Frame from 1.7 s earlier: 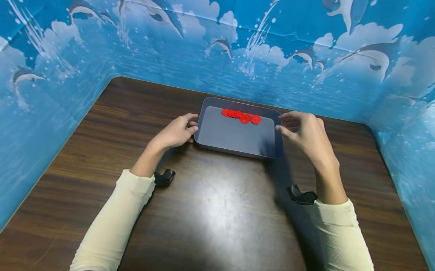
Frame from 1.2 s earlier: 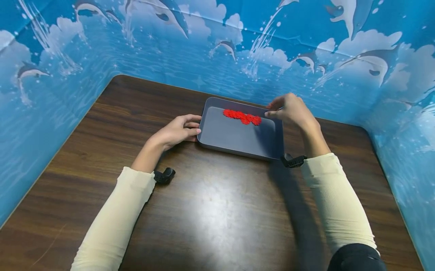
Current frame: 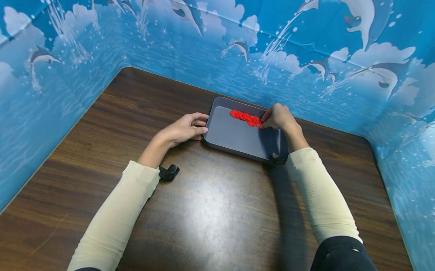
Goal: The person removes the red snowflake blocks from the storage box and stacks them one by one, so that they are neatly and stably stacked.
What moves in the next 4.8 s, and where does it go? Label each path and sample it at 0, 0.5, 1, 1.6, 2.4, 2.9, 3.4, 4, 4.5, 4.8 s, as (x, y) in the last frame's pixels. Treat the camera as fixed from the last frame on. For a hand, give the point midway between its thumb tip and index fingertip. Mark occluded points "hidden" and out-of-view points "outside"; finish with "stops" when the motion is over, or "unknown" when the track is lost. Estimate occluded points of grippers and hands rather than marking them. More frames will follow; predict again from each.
red snowflake block: (260, 124) (260, 125) (267, 120) (293, 126) (310, 155) stops
right hand: (256, 125) (257, 125) (264, 118) (290, 124) (308, 153) (304, 152) (296, 134) (272, 120) (249, 121) (249, 122)

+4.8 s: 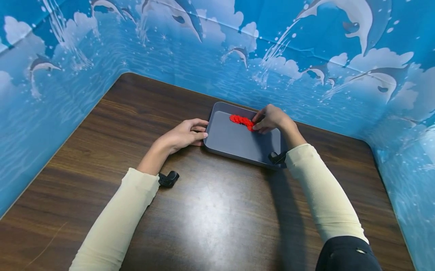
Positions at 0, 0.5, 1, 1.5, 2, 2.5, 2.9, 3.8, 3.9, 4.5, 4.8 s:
red snowflake block: hidden (255, 127) (257, 129) (260, 128) (276, 128) (304, 139) (310, 155) (306, 158) stops
right hand: (248, 126) (249, 127) (251, 130) (256, 127) (273, 125) (299, 138) (306, 154) (302, 157) (302, 157) (298, 142) (286, 132)

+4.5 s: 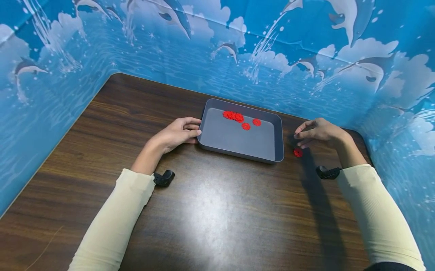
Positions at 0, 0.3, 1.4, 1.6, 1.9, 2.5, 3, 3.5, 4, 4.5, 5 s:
red snowflake block: (257, 122) (257, 122) (256, 129) (256, 130) (256, 131) (261, 127) (278, 126) (298, 134) (301, 148) (298, 150) (298, 151)
right hand: (291, 136) (279, 126) (251, 130) (250, 131) (251, 130) (257, 125) (274, 124) (294, 132) (298, 145) (295, 148) (295, 149)

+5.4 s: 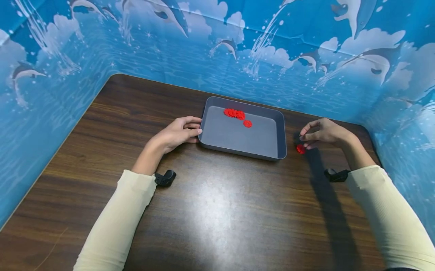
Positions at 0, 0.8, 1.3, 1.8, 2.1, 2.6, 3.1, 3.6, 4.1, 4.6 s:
red snowflake block: (248, 123) (248, 123) (248, 123) (246, 124) (246, 125) (248, 126) (260, 123) (283, 127) (302, 139) (303, 147)
right hand: (297, 137) (266, 119) (249, 118) (241, 125) (241, 126) (244, 125) (255, 122) (279, 125) (299, 137) (299, 145)

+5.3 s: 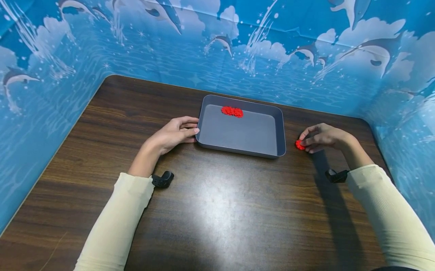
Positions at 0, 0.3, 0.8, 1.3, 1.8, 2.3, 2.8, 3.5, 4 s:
red snowflake block: hidden hidden hidden hidden (237, 114) (237, 114) (235, 118) (236, 119) (245, 120)
right hand: (297, 142) (298, 139) (293, 128) (272, 116) (247, 111) (234, 115) (232, 119) (236, 122) (242, 118)

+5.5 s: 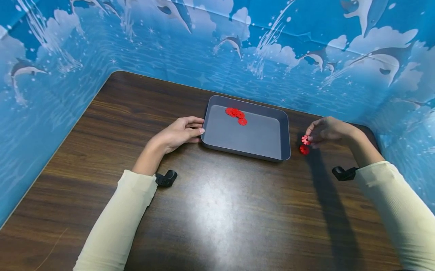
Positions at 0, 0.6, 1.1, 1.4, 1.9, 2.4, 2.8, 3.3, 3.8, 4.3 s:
red snowflake block: (306, 140) (304, 148) (303, 149) (303, 149) (303, 149) (303, 149) hidden hidden hidden hidden
right hand: (303, 138) (302, 146) (302, 143) (297, 135) (280, 124) (260, 119) (244, 121) (236, 122) (236, 121) (247, 119)

